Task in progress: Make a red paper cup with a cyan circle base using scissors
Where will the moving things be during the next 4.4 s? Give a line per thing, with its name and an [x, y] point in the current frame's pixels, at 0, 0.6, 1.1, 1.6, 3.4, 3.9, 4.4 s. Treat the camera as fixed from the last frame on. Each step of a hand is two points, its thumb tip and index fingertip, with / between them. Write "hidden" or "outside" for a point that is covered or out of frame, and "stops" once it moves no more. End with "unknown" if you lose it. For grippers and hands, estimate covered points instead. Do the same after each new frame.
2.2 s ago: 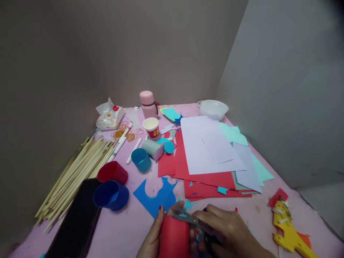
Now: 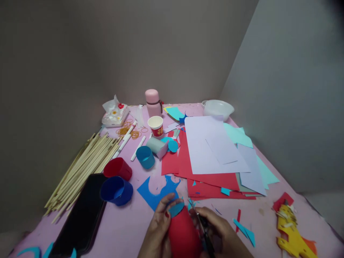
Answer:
red paper cup with cyan base: [183, 229] [180, 229] [183, 220] [175, 221] [175, 219] [170, 216] [166, 213]
black-handled scissors: [202, 226] [202, 218] [204, 213] [205, 229] [214, 217] [197, 218] [212, 206]
left hand: [169, 209]/[172, 197] [160, 209]/[167, 207] [174, 222]/[169, 191] [185, 248]/[153, 188] [175, 211]/[174, 192] unknown
right hand: outside/[187, 215] [202, 250]/[189, 208] [192, 228]/[192, 200] [190, 243]/[193, 206] [205, 233]/[203, 224] [194, 239]/[186, 213] [205, 210]/[196, 203]

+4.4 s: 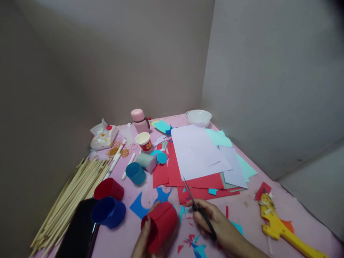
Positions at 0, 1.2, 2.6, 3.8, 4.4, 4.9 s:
red paper cup with cyan base: [160, 226] outside outside outside outside [210, 242]
black-handled scissors: [198, 208] [197, 224] [222, 244] stops
left hand: [149, 216]/[155, 206] outside/[136, 254] outside outside/[169, 243] outside outside
right hand: [192, 212]/[187, 210] [190, 229]/[185, 221] outside outside outside/[194, 222] [206, 246]/[205, 208]

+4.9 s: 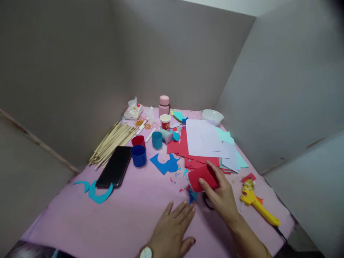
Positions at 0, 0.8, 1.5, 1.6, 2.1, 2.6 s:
red paper cup with cyan base: [203, 178] [179, 200] [166, 167] [164, 159] [162, 159] [160, 159]
blue paper scrap with cut-outs: [165, 165] [165, 165] [165, 165] [165, 165] [179, 149] [174, 153]
left hand: [191, 241]/[199, 211] [171, 217]/[161, 190] [175, 169]/[155, 150] [174, 161]/[153, 143] unknown
right hand: [200, 178]/[204, 163] [178, 219]/[181, 178] [189, 181]/[186, 169] [186, 179]/[182, 167] [176, 166]/[173, 158] [168, 169]/[166, 159]

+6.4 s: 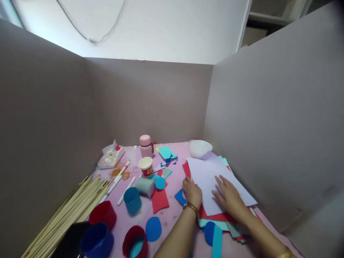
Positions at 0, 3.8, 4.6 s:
red paper cup with cyan base: [135, 244] outside [145, 246]
right hand: [216, 192]/[215, 180] [163, 251]/[152, 248] [181, 237]/[177, 229]

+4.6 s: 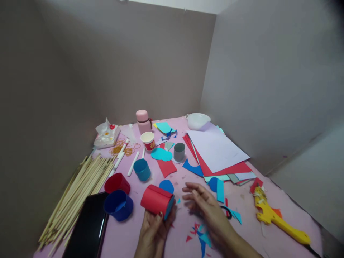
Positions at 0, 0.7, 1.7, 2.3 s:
red paper cup with cyan base: [158, 201] [163, 205] [161, 206] [187, 217]
black-handled scissors: [225, 211] [217, 217] [202, 201] [200, 199]
left hand: [160, 209]/[151, 192] [157, 213]/[166, 206] [166, 218]/[158, 194] [190, 237]/[169, 201]
right hand: [193, 188]/[187, 184] [222, 229]/[212, 209] [203, 203]/[198, 192] [186, 194]/[176, 202]

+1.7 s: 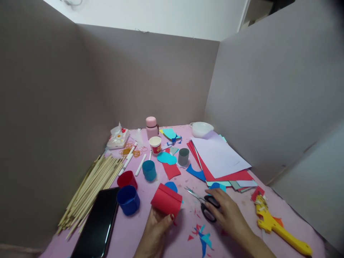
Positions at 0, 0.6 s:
red paper cup with cyan base: [167, 201] [190, 215]
left hand: [172, 211]/[164, 192] [192, 233]/[174, 198]
right hand: [205, 204]/[201, 195] [189, 194]/[180, 200]

